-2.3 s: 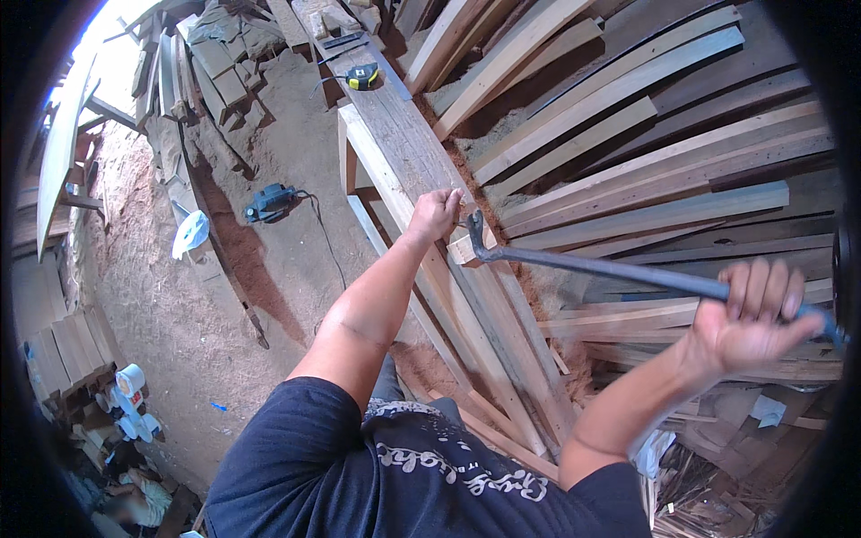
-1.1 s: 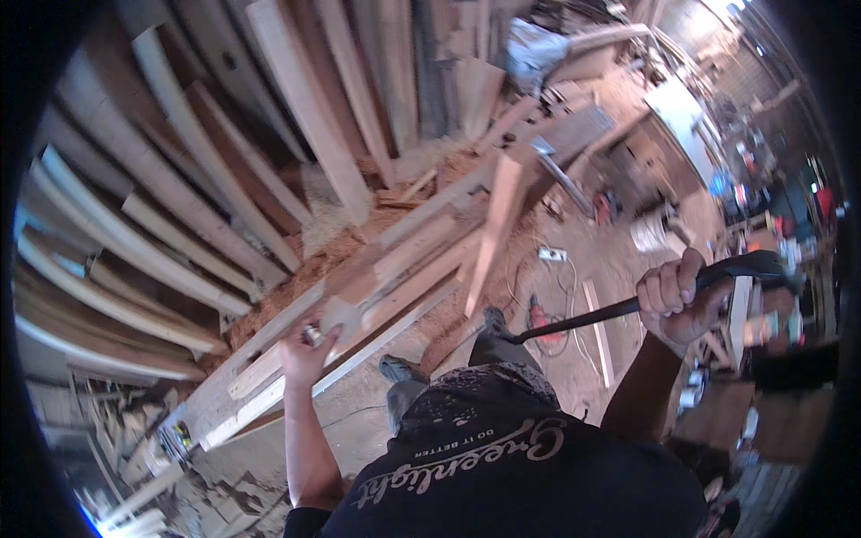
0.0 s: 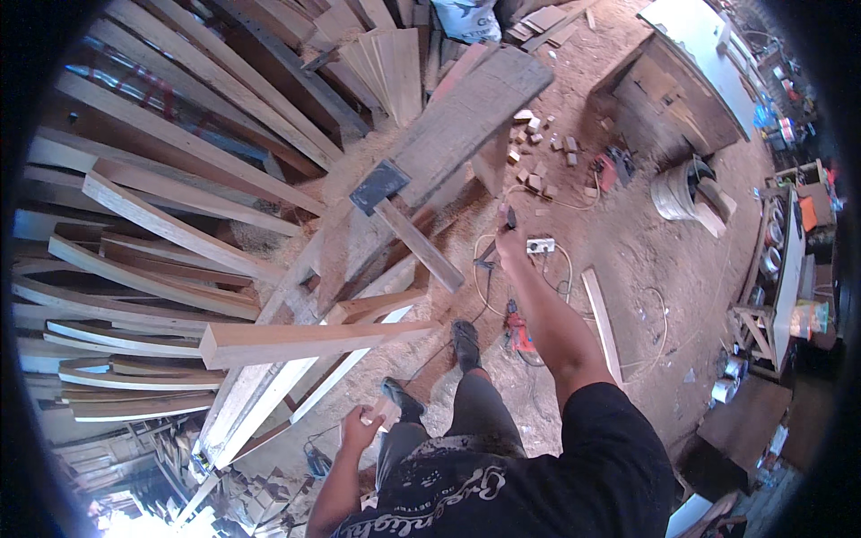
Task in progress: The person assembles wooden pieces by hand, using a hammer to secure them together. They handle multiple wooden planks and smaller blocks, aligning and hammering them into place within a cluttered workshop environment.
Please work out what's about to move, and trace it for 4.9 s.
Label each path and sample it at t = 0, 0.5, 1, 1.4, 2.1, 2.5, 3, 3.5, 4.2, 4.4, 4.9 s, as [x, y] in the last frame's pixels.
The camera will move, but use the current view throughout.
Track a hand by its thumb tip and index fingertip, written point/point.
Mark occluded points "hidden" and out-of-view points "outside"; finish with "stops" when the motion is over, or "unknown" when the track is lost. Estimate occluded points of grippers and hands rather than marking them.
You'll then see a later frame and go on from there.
steel crowbar: [510, 222] [472, 223] stops
small wooden block: [385, 413] [386, 436] [407, 401] [416, 380] hidden hidden hidden hidden hidden hidden hidden
long wooden beam with nail holes: [249, 390] [249, 390] [249, 390] [249, 390] [249, 390] [249, 390] [228, 422] [151, 394] [188, 406] stops
long steel nail: hidden hidden hidden hidden [274, 414] [248, 403] [249, 409] [248, 411] [256, 406] [245, 401] [233, 378]
left hand: [384, 418]/[370, 411] [386, 437]/[373, 435] [405, 410]/[391, 403] [395, 399]/[385, 386] [266, 418]/[273, 405] [245, 418]/[249, 399] [228, 441]/[235, 421] [172, 434]/[172, 419] [199, 430]/[184, 416] [202, 433]/[187, 414] [202, 422]/[186, 406]
right hand: [497, 212]/[497, 217] [470, 178]/[475, 179] [454, 294]/[459, 294] [409, 378]/[405, 372] [316, 333]/[323, 317] [251, 404]/[248, 395] [251, 423]/[246, 401] [244, 420]/[244, 407] [257, 414]/[243, 390] [224, 400]/[212, 365] [205, 383]/[196, 334]

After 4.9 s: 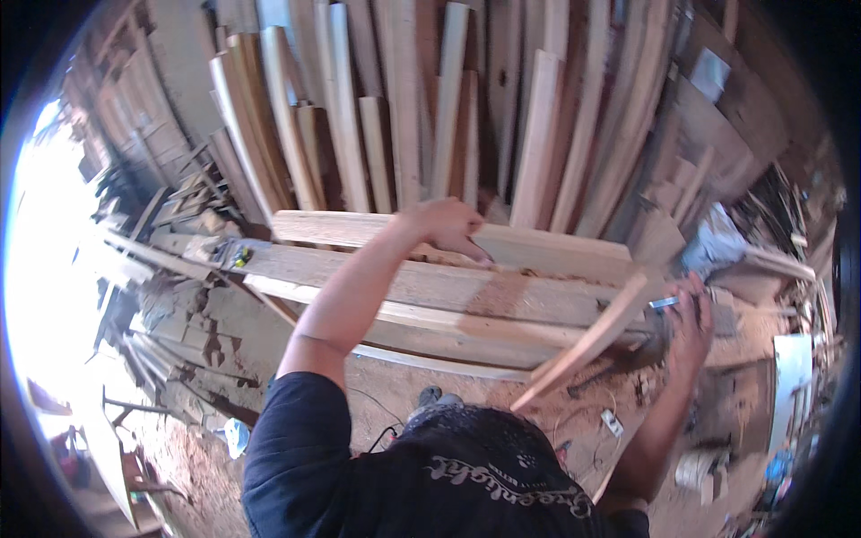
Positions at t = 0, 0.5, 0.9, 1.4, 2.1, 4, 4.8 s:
long wooden beam with nail holes: [451, 238] [473, 241] [477, 271] [435, 278] [451, 272] [453, 263] [422, 285]
long steel nail: [662, 304] hidden hidden hidden hidden hidden [566, 289]
long steel nail: [480, 252] [462, 264] [447, 274] [426, 288] [450, 284] [469, 274] [425, 297]
left hand: [483, 267]/[458, 235] [478, 271]/[461, 240] [459, 273]/[445, 247] [419, 274]/[423, 272] [455, 293]/[448, 251] [472, 283]/[452, 244] [428, 303]/[421, 278]
right hand: [686, 292]/[691, 274] [658, 286]/[645, 288] [610, 334]/[626, 298] [598, 345]/[615, 311] [622, 322]/[607, 335] [724, 483]/outside [565, 288]/[565, 282]

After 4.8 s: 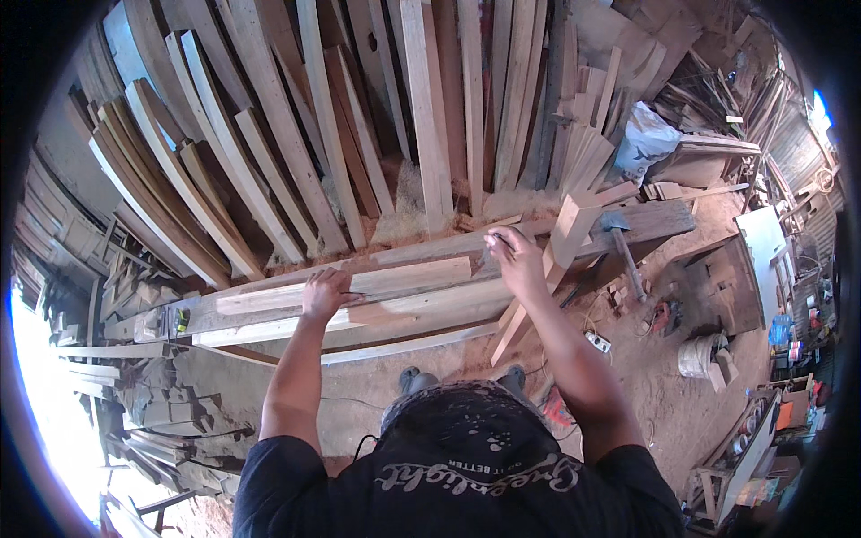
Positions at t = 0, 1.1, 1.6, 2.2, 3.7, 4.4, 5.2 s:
hatchet-style hammer with wooden handle: [622, 245] [622, 245] [614, 241] [525, 196] [529, 311] [550, 465] [571, 408]
long wooden beam with nail holes: [347, 285] [350, 287] [350, 287] [350, 287] [352, 287] [390, 203] [422, 207]
long steel nail: [495, 239] [447, 252] [445, 247] [451, 250] [453, 257] [493, 124] [565, 150]
long steel nail: [357, 295] [437, 265] [436, 259] [442, 262] hidden [375, 233] [426, 229]
left hand: [361, 300]/[346, 277] [455, 262]/[452, 257] [451, 258]/[447, 256] [454, 260]/[452, 258] [416, 296]/[403, 257] [379, 231]/[340, 219] [440, 236]/[383, 210]
right hand: [491, 240]/[490, 233] [504, 281]/[505, 276] [604, 259]/[610, 263] [510, 219]/[520, 200] [525, 327]/[533, 309] [528, 466]/[530, 470] [555, 408]/[554, 419]

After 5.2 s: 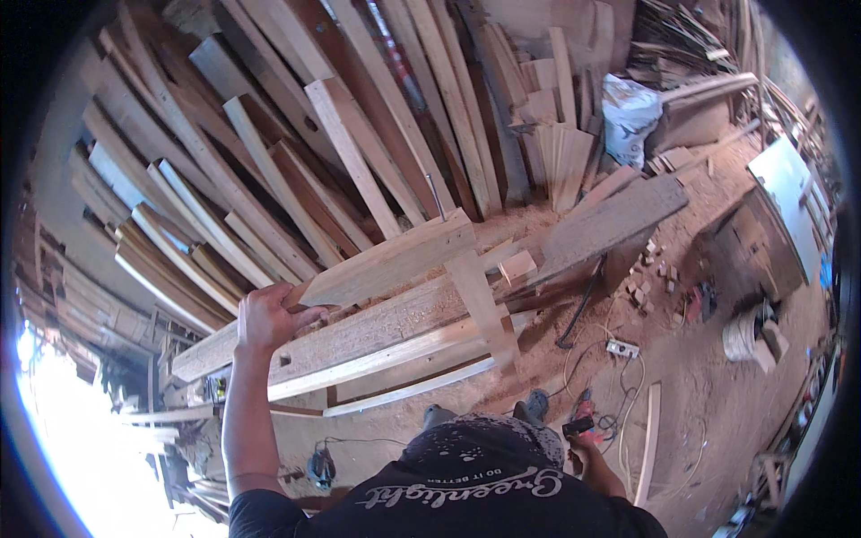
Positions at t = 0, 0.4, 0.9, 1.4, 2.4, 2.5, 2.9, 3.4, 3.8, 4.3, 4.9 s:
hatchet-style hammer with wooden handle: [577, 434] [587, 351] [500, 258] [491, 262] [490, 241] [488, 240] [489, 244] [486, 246] [491, 260] [487, 259] [497, 250]
long wooden beam with nail holes: [316, 293] [314, 300] [317, 294] [319, 292] [324, 291] [325, 290] [328, 290] [332, 285] [339, 278] [340, 281] [336, 284]
long steel nail: [436, 196] [422, 203] [419, 201] [421, 197] [427, 196] [425, 196] [425, 199] [419, 201] [405, 208] [408, 204] [413, 199]
left hand: [328, 315]/[292, 300] [325, 318]/[295, 297] [328, 315]/[297, 302] [322, 317]/[293, 299] [324, 316]/[296, 296] [323, 317]/[296, 295] [329, 315]/[300, 287] [430, 270]/[400, 249] [415, 271]/[399, 246] [424, 273]/[389, 254] [434, 274]/[401, 249]
right hand: [566, 434]/[567, 445] [568, 365]/[576, 357] [472, 266]/[479, 258] [461, 270]/[472, 266] [457, 255]/[469, 244] [457, 256]/[468, 241] [458, 255]/[467, 253] [457, 255]/[463, 248] [460, 265]/[470, 255] [460, 260]/[471, 253] [461, 256]/[470, 250]

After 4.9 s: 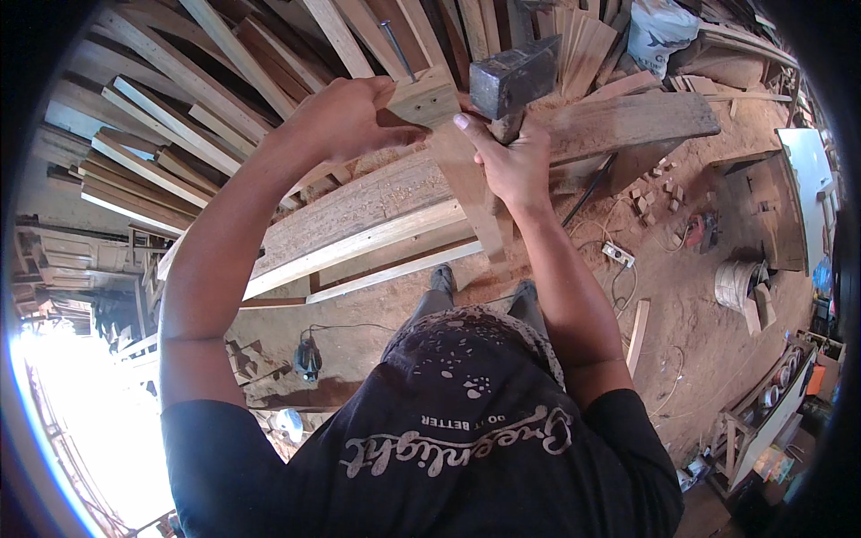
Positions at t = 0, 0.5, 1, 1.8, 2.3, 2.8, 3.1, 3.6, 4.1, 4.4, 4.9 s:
hatchet-style hammer with wooden handle: [507, 118] [501, 124] [494, 117] [504, 118] [498, 107] [494, 107] [495, 107] [492, 108] [491, 142] [504, 128] outside
left hand: [423, 142]/[381, 113] [407, 140]/[384, 107] [396, 143]/[387, 111] [416, 142]/[376, 118] [422, 140]/[379, 118] [423, 140]/[382, 115] [426, 141]/[380, 117] [427, 143]/[374, 120] [423, 146]/[385, 114] [421, 144]/[377, 118] [425, 138]/[375, 123]
right hand: [460, 121]/[472, 115] [462, 133]/[470, 119] [451, 125]/[464, 119] [459, 121]/[471, 115] [457, 121]/[473, 113] [458, 122]/[467, 119] [457, 122]/[470, 119] [452, 126]/[465, 120] [456, 146]/[470, 132] [468, 130]/[483, 119] outside

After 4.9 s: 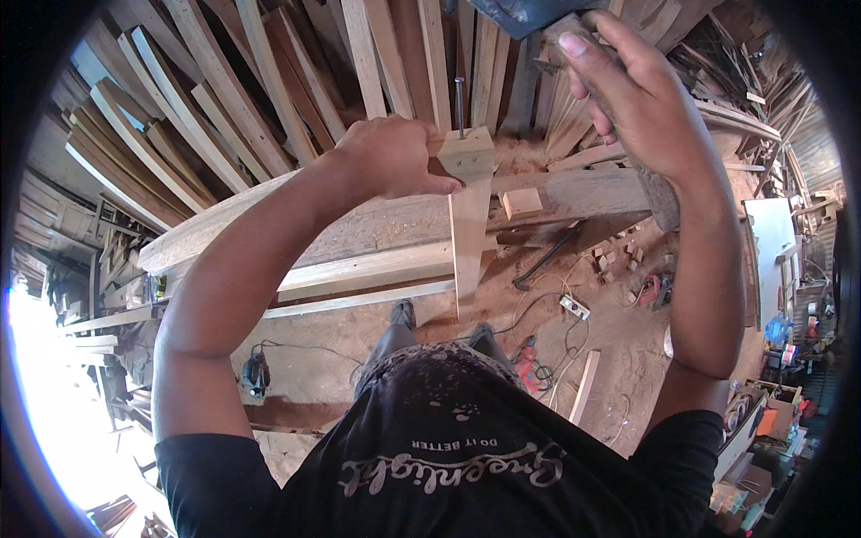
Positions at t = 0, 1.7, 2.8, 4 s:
hatchet-style hammer with wooden handle: [572, 40] [714, 70] [542, 27] [550, 156]
left hand: [454, 188]/[409, 162] [454, 196]/[419, 157] [455, 191]/[422, 157] [464, 192]/[429, 158]
right hand: [571, 30]/[565, 48] outside [528, 35]/[544, 22] [513, 169]/[534, 156]

